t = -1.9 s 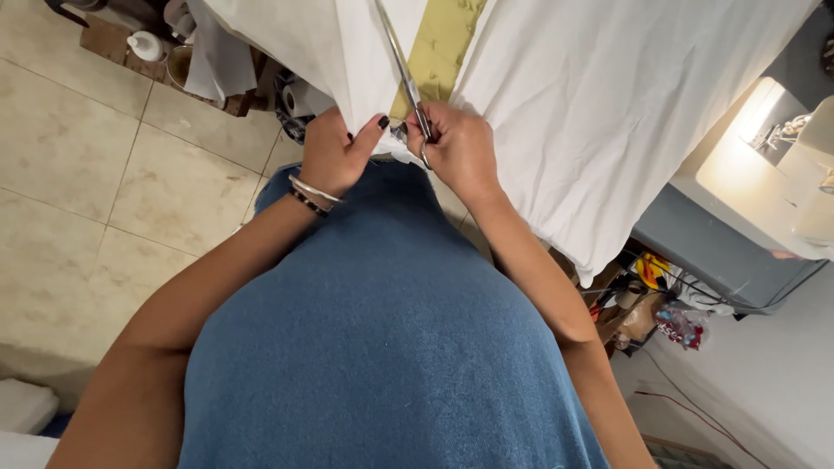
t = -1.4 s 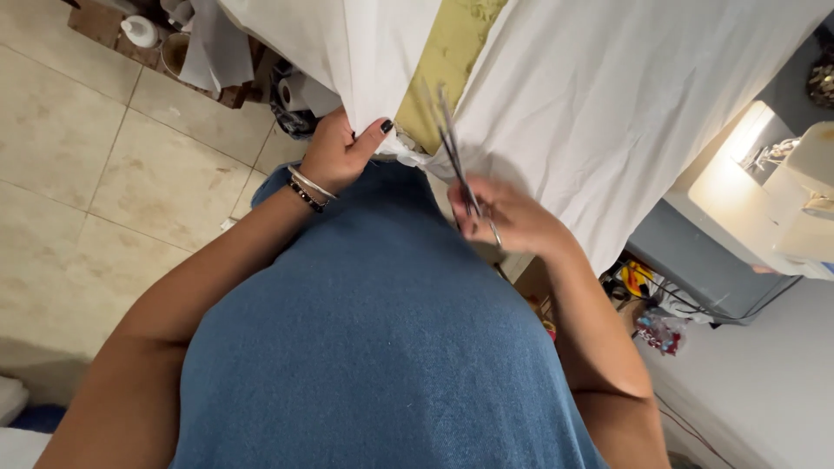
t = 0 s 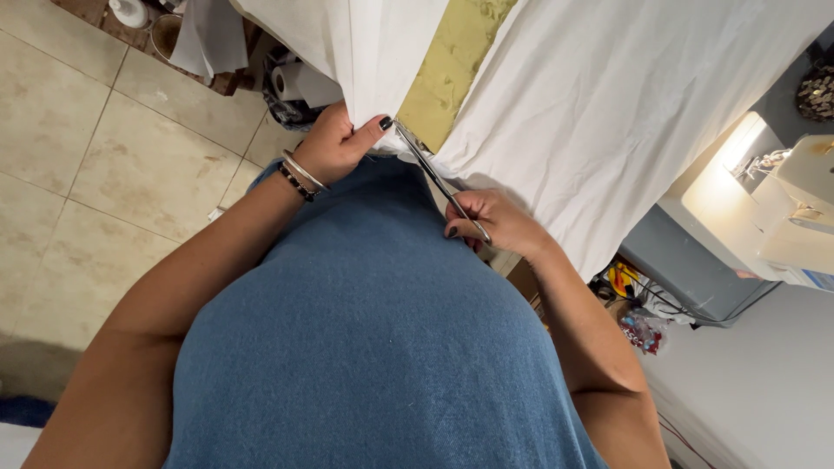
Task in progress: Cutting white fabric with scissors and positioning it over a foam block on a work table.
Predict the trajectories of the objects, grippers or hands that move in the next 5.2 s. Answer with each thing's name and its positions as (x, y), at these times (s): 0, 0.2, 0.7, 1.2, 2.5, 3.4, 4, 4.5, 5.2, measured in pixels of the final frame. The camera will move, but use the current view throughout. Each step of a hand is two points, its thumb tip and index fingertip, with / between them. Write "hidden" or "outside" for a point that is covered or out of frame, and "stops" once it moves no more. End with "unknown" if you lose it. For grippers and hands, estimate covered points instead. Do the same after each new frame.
metal scissors: (440, 181) (439, 182) (455, 163) (406, 93) (410, 76) (419, 170) (414, 168) (407, 175) (436, 127)
white fabric cover: (378, 46) (377, 47) (378, 44) (392, 25) (362, 19) (359, 11) (364, 13) (363, 6) (361, 3)
left hand: (382, 120)/(372, 134) (382, 121)/(376, 136) (382, 120)/(374, 138) (383, 118)/(366, 136) (376, 106)/(372, 104) (365, 105)/(371, 110) (371, 105)/(359, 114) (371, 104)/(379, 104) (364, 107)/(363, 109)
right hand: (442, 226)/(451, 228) (443, 223)/(450, 226) (441, 218)/(453, 209) (407, 126)/(426, 127) (408, 121)/(418, 118) (436, 219)/(427, 229) (413, 218)/(420, 220) (401, 224)/(404, 223) (396, 152)/(408, 139)

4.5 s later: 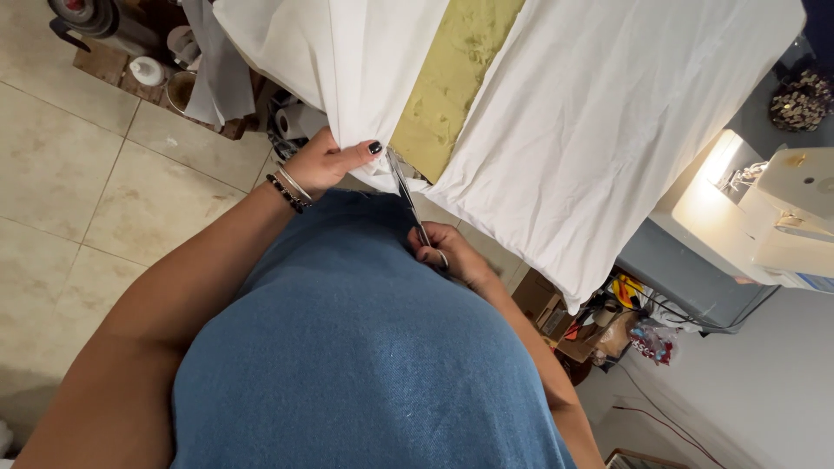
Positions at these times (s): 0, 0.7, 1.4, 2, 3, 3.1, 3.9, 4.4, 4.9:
metal scissors: (412, 208) (437, 165) (410, 101) (510, 100) (394, 99) (397, 101) (435, 122) (393, 114) (439, 122)
white fabric cover: (365, 63) (363, 61) (356, 47) (405, 36) (359, 71) (359, 74) (343, 73) (327, 56) (345, 51)
left hand: (376, 146)/(382, 145) (370, 150)/(368, 151) (362, 143)/(352, 160) (374, 99)/(366, 79) (366, 172)/(364, 174) (367, 173)/(362, 177) (354, 173)/(346, 166) (343, 135)/(370, 147) (345, 140)/(355, 148)
right hand: (409, 255)/(412, 253) (402, 189)/(412, 177) (394, 146)/(412, 136) (447, 134)/(465, 136) (378, 144)/(385, 135) (379, 145)/(386, 138) (384, 146)/(408, 146) (350, 159)/(352, 150) (386, 169)/(409, 158)

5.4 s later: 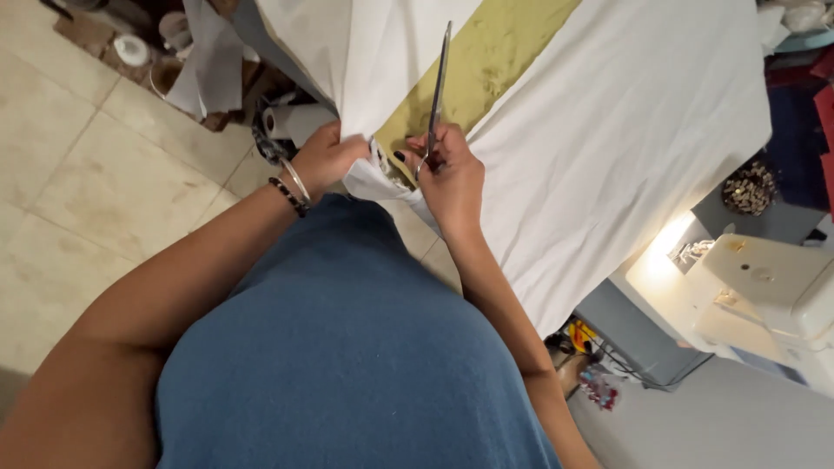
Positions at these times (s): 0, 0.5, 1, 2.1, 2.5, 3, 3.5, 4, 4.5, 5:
metal scissors: (435, 109) (404, 118) (416, 116) (439, 116) (384, 221) (387, 214) (385, 209) (386, 205) (383, 209) (390, 212)
white fabric cover: (380, 59) (372, 70) (366, 70) (371, 61) (374, 57) (378, 60) (371, 55) (373, 57) stops
left hand: (371, 145)/(375, 147) (362, 157)/(361, 153) (356, 157)/(353, 151) (356, 143)/(355, 148) (357, 143)/(358, 145) (357, 146)/(357, 147) (353, 146)/(345, 150) (355, 145)/(352, 150) (355, 148)/(362, 147) (356, 150)/(365, 148)
right hand: (400, 151)/(425, 145) (375, 171)/(400, 161) (382, 149)/(397, 146) (399, 159)/(412, 155) (384, 283)/(378, 270) (384, 265)/(382, 258) (380, 258)/(384, 256) (379, 255)/(385, 253) (379, 259)/(382, 259) (377, 268)/(389, 264)

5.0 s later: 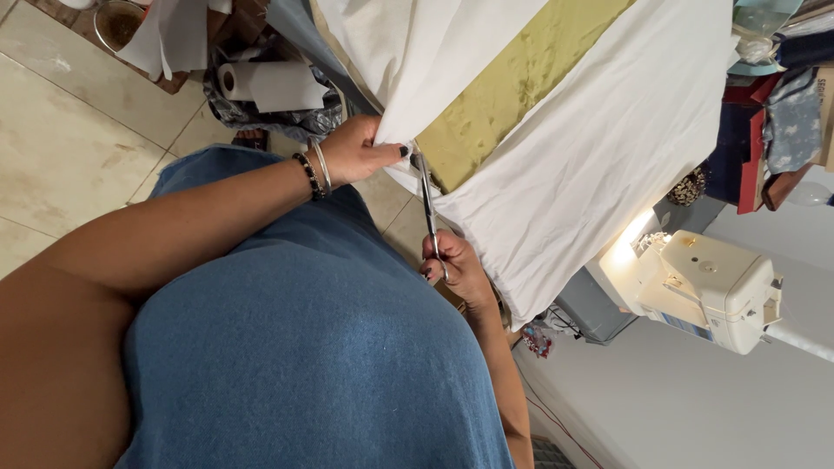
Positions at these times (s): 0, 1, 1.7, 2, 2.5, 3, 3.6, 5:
metal scissors: (429, 214) (454, 109) (449, 108) (474, 117) (425, 197) (423, 195) stops
white fabric cover: (426, 59) (419, 55) (415, 43) (419, 35) stops
left hand: (397, 151)/(402, 148) (392, 149)/(380, 153) (393, 133)/(382, 137) (401, 129)/(387, 134) (394, 135)/(379, 140) (392, 135)/(381, 137) stops
right hand: (419, 268)/(426, 263) (431, 139)/(434, 140) (425, 140)/(429, 142) (432, 158)/(447, 158) (431, 262)/(420, 258) (419, 248)/(419, 247) (404, 244)/(418, 245) (397, 242)/(417, 245)

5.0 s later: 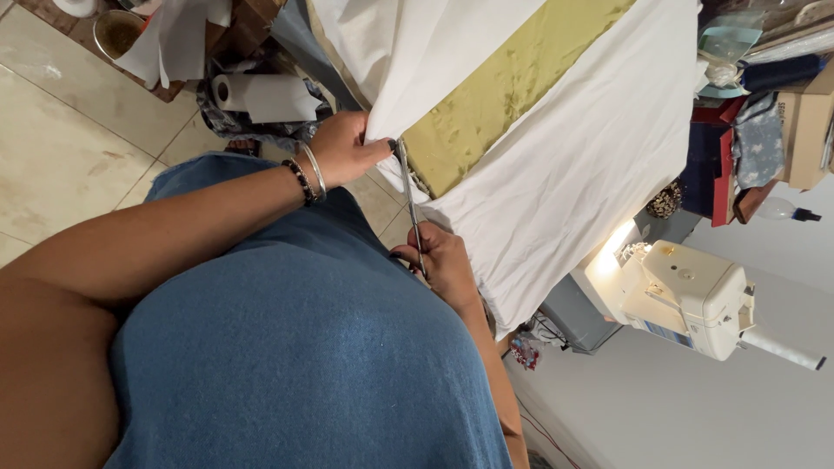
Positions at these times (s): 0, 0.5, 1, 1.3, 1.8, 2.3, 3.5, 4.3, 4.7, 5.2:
metal scissors: (412, 208) (409, 211) (408, 211) (414, 211) (415, 210) (441, 207) (419, 103) (467, 191) (422, 205) (415, 201)
white fabric cover: (414, 56) (414, 59) (413, 60) (415, 59) (415, 56) (416, 57) (414, 44) (421, 31) (418, 42) (414, 45)
right hand: (391, 249)/(410, 253) (394, 252)/(404, 257) (392, 251)/(403, 258) (394, 247)/(413, 252) (395, 248)/(416, 251) (426, 259)/(432, 268) (406, 146)/(417, 135) (457, 250)/(433, 218) (414, 256)/(415, 266) (402, 245)/(409, 252)

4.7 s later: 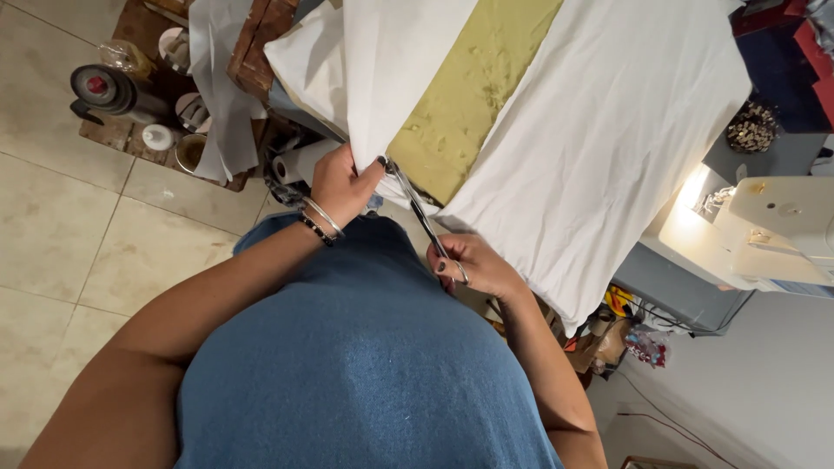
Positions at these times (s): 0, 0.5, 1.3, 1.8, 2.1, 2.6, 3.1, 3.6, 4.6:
metal scissors: (421, 215) (417, 214) (433, 162) (400, 117) (440, 125) (446, 186) (447, 205) (451, 202) (459, 205)
white fabric cover: (380, 73) (378, 77) (375, 78) (370, 71) (376, 78) (381, 110) (380, 113) (377, 118) (379, 122)
left hand: (376, 164)/(368, 170) (375, 166)/(367, 171) (374, 165)/(365, 171) (376, 168)/(358, 175) (378, 168)/(367, 178) (423, 209)/(428, 194) (427, 204)/(425, 214) (438, 196)/(423, 221) (441, 194)/(415, 211)
right hand: (423, 264)/(433, 274) (414, 258)/(425, 263) (411, 198)/(423, 195) (394, 162)/(407, 148) (416, 151)/(427, 145) (447, 221)/(454, 206) (453, 225)/(463, 227) stops

